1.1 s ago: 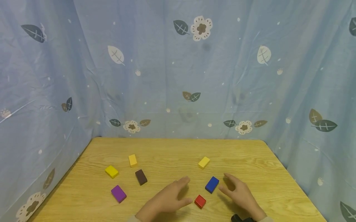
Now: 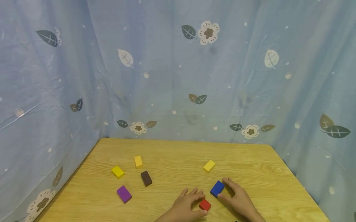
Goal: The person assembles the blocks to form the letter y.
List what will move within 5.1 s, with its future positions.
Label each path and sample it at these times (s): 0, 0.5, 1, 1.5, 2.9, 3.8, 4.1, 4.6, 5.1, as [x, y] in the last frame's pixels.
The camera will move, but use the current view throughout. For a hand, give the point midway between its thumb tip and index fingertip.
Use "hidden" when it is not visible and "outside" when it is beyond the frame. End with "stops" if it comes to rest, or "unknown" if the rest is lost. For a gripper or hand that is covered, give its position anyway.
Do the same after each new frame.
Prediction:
red square block: [205, 205] [205, 205] [205, 205] [205, 205] [202, 200] [200, 195] [198, 193] [196, 189] [195, 187]
blue rectangular block: [217, 189] [217, 188] [217, 188] [218, 188] [219, 185] [214, 180] [213, 180] [211, 178] [209, 176]
left hand: [209, 205] [209, 206] [210, 207] [210, 207] [206, 202] [203, 197] [201, 194] [198, 191] [197, 188]
right hand: [221, 188] [220, 189] [218, 190] [218, 189] [220, 185] [215, 181] [214, 180] [211, 178] [210, 176]

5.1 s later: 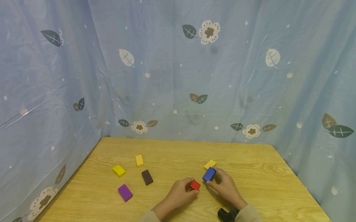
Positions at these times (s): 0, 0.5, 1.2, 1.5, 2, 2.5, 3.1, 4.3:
blue rectangular block: [209, 175] [207, 173] [205, 170] [204, 171] [204, 171] stops

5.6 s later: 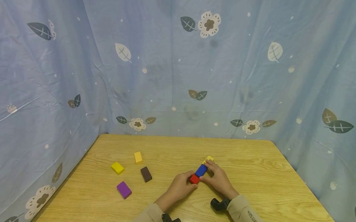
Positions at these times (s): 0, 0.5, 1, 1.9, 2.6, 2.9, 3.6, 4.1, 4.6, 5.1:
left hand: [199, 183] [199, 182] [198, 179] [198, 178] [198, 179] [194, 178] [171, 173] [156, 168] [145, 168] [145, 170]

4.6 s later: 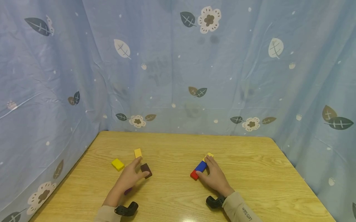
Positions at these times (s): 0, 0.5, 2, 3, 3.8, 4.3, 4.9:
left hand: [145, 165] [145, 167] [146, 171] [148, 171] [149, 169] [152, 168] [153, 167]

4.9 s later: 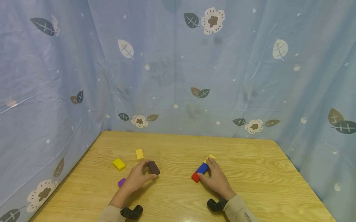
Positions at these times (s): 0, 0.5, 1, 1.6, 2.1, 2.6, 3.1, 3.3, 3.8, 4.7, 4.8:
dark brown rectangular block: [154, 168] [155, 168] [157, 167] [158, 164] [163, 162] [166, 160] [167, 160] [169, 160] [172, 160] [181, 162] [182, 162]
left hand: [154, 168] [155, 168] [156, 167] [158, 165] [163, 162] [165, 161] [167, 161] [169, 161] [172, 160] [182, 162] [183, 162]

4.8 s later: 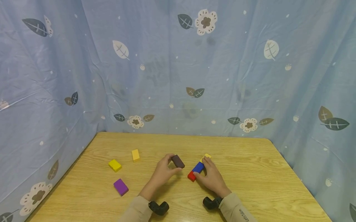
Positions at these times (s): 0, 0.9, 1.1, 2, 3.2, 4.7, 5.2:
dark brown rectangular block: [178, 162] [182, 165] [183, 166] [184, 168] stops
left hand: [179, 162] [184, 165] [184, 166] [185, 167] [182, 167] [153, 156] [145, 154]

